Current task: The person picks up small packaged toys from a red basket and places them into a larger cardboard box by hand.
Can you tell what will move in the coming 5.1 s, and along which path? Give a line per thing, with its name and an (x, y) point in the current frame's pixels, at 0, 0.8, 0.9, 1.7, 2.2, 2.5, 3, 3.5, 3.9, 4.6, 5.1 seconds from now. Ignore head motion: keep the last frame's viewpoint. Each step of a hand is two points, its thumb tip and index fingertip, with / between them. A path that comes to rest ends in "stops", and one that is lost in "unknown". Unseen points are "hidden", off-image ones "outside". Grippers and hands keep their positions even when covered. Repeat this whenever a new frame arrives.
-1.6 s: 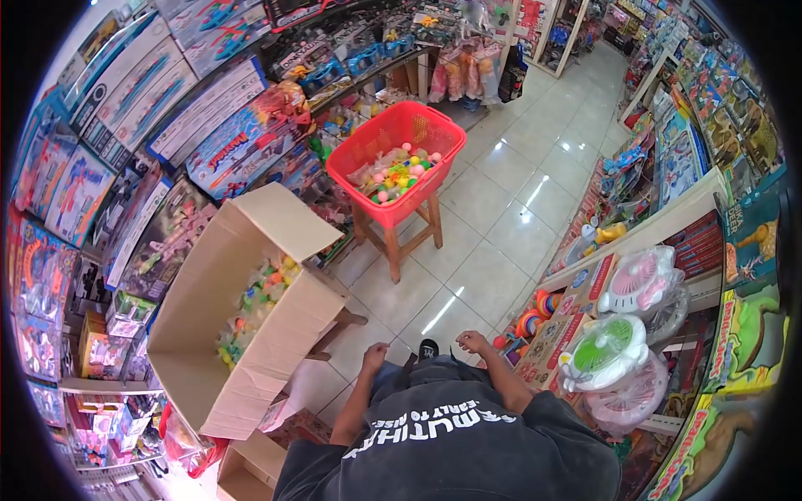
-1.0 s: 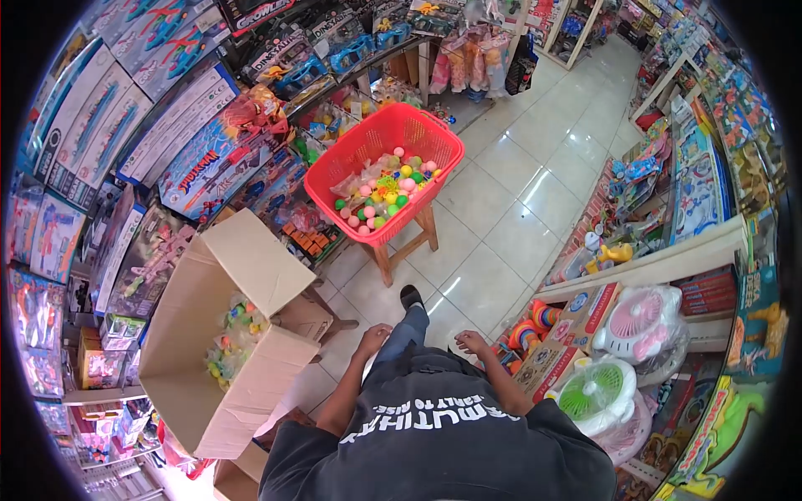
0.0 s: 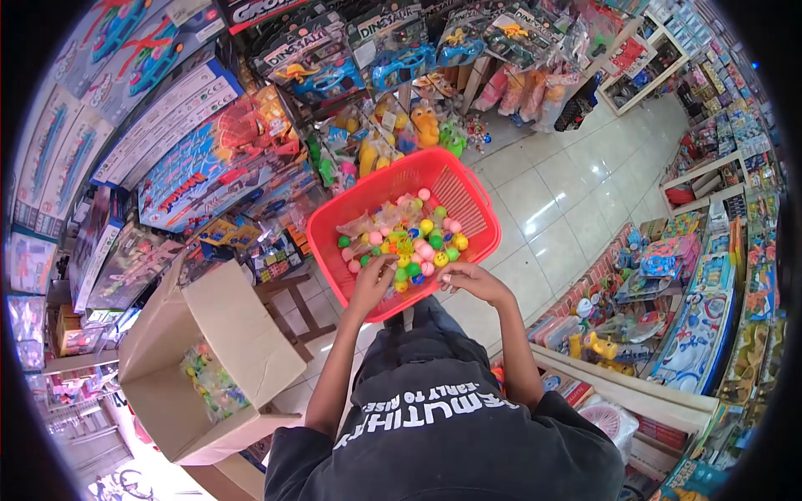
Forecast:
bagged pair of pink balls: (424, 249) (424, 249) (424, 249) (424, 249) (428, 240) (426, 236) (420, 233) (414, 243) (383, 244) (390, 252) (383, 252)
left hand: (394, 267)/(395, 259) (423, 253)/(415, 240) (417, 252)/(412, 241) (410, 251)/(405, 234) (410, 242)/(404, 226) (423, 245)/(419, 233) (413, 241)/(408, 231) (410, 240)/(407, 234) (373, 231)/(372, 233) (396, 245)/(388, 243) (386, 244)/(377, 244)
right hand: (445, 278)/(440, 282) (431, 231)/(428, 227) (430, 235)/(426, 232) (431, 264)/(430, 252) (435, 245)/(431, 237) (435, 243)/(424, 232) (429, 241)/(415, 227) (435, 239)/(427, 230) (440, 245)/(439, 243) (428, 255)/(424, 253) (439, 256)/(429, 255)

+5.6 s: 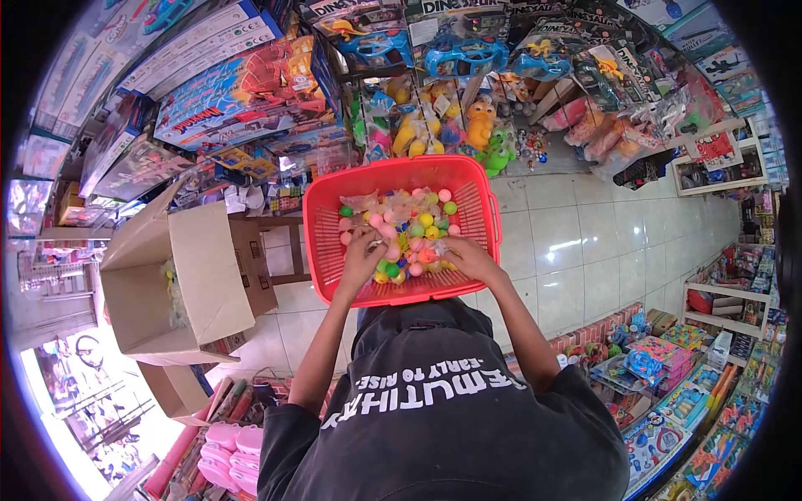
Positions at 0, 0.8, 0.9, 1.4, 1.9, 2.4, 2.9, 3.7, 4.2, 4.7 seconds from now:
bagged pair of pink balls: (381, 239) (353, 303) (342, 322) (293, 399) (252, 415) (172, 383) (133, 342) (154, 292) hidden hidden
bagged pair of orange balls: (427, 256) (348, 295) (337, 313) (274, 396) (237, 412) (171, 362) (145, 314) (163, 279) (189, 276) (190, 275)
left hand: (385, 241)/(382, 240) (321, 281)/(341, 273) (313, 304)/(331, 292) (272, 395)/(273, 382) (227, 412)/(231, 402) (158, 381)/(164, 372) (122, 341)/(123, 331) (150, 298)/(156, 290) (183, 308)/(195, 294) (180, 297)/(190, 284)
right hand: (445, 255)/(438, 244) (359, 292)/(354, 283) (346, 310)/(339, 300) (287, 415)/(270, 394) (240, 409)/(227, 406) (171, 356)/(163, 349) (142, 309)/(139, 299) (160, 279)/(164, 270) (191, 279)/(191, 272) (197, 279)/(192, 270)

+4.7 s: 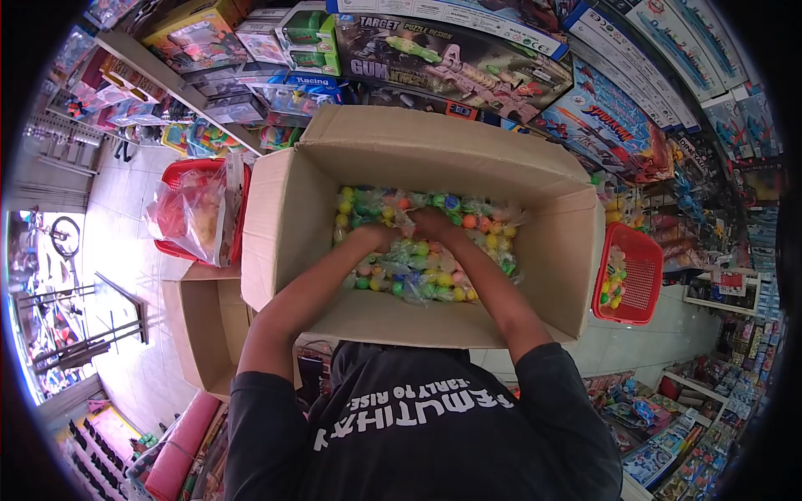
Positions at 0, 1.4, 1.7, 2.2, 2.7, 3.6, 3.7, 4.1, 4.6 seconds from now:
bagged pair of pink balls: hidden (446, 217) (445, 214) (415, 217) hidden hidden hidden hidden hidden
left hand: (383, 249)/(400, 237) (420, 200)/(424, 190) (403, 246)/(419, 231) (400, 223)/(414, 208) (399, 229)/(414, 215) (402, 239)/(412, 225) (397, 235)/(405, 221) (443, 307)/(453, 275) (480, 382)/(483, 372)
right hand: (419, 237)/(412, 221) (454, 213)/(449, 204) (448, 215)/(446, 204) (424, 226)/(421, 210) (428, 220)/(423, 205) (434, 224)/(431, 202) (442, 222)/(434, 195) (506, 288)/(498, 258) (529, 397)/(524, 382)

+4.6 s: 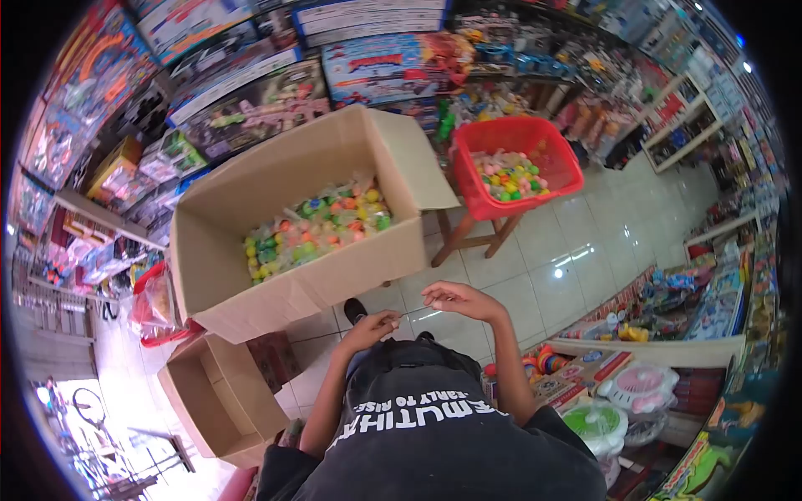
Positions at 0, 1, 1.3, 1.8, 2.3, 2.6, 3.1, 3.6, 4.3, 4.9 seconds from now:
bagged pair of yellow balls: hidden hidden hidden hidden hidden hidden hidden (546, 180) (518, 167) (513, 169)
left hand: (396, 325)/(399, 317) (482, 265)/(481, 262) (524, 202)/(525, 202) (532, 169)/(532, 166) (528, 200)/(527, 199) (526, 201)/(527, 200) (524, 203)/(524, 200) (535, 192)/(534, 175) (525, 172)/(516, 159) (519, 166)/(509, 161)
right hand: (437, 307)/(425, 296) (500, 311)/(498, 315) (529, 247)/(524, 249) (554, 166)/(551, 170) (532, 206)/(530, 207) (525, 205)/(523, 206) (526, 203)/(525, 204) (556, 184)/(541, 179) (537, 177)/(529, 178) (523, 210)/(527, 209)

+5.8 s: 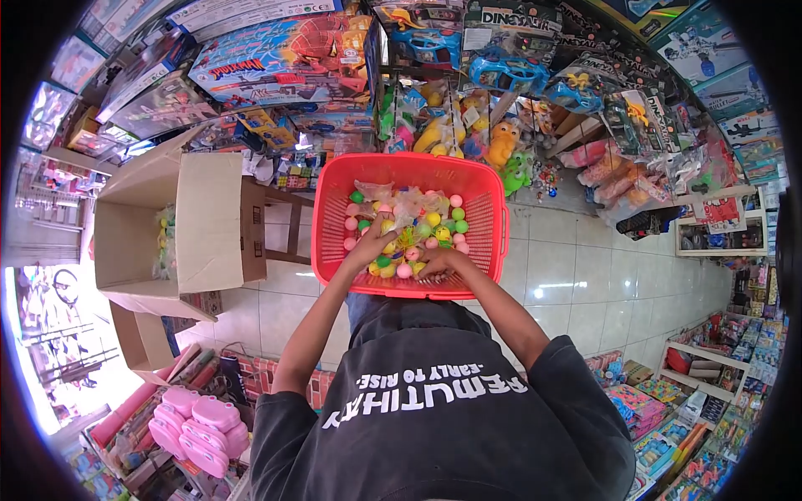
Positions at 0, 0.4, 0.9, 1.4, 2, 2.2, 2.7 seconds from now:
bagged pair of yellow balls: (390, 225) (388, 235) (391, 239) (348, 282) (235, 362) (216, 369) (165, 361)
bagged pair of yellow balls: (420, 267) (435, 263) (428, 227) (360, 260) (226, 360) (208, 365) (160, 346)
left hand: (400, 232)/(393, 219) (392, 220)/(389, 209) (379, 220)/(382, 208) (339, 267)/(355, 250) (227, 357)/(231, 338) (208, 365)/(208, 346) (160, 359)/(160, 341)
right hand: (414, 281)/(424, 278) (435, 281)/(438, 267) (435, 251)/(428, 237) (370, 276)/(369, 253) (240, 371)/(230, 356) (221, 375)/(211, 365) (167, 347)/(164, 337)

